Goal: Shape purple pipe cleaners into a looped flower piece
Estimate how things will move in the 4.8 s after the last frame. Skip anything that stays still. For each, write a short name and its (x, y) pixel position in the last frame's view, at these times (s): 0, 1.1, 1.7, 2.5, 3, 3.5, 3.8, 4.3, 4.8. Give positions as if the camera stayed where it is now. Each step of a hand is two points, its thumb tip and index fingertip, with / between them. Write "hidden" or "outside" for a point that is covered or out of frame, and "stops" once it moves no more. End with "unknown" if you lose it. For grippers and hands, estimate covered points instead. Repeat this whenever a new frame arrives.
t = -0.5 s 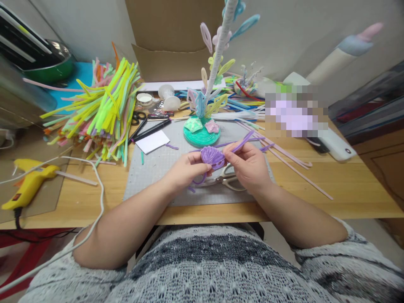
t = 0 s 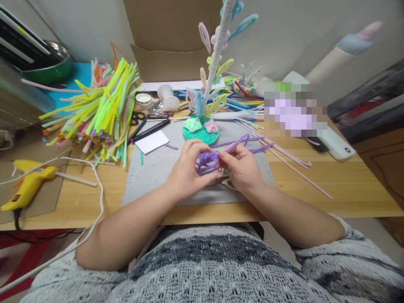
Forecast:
purple pipe cleaner flower piece: (209, 160) (210, 160) (213, 164) (215, 164) stops
left hand: (218, 172)/(212, 152) (211, 158)/(205, 159) (211, 157)/(205, 158) (209, 159)/(205, 163) (210, 158)/(206, 161) (211, 158)/(208, 162) (211, 157)/(209, 161) (209, 155)/(207, 160) (210, 160)/(205, 160)
right hand: (220, 153)/(222, 155) (212, 158)/(213, 159) (212, 159)/(215, 162) (209, 163)/(208, 165) (210, 162)/(208, 167) (209, 163)/(206, 165) (210, 163)/(211, 165) (211, 162)/(213, 166) (208, 164)/(214, 169)

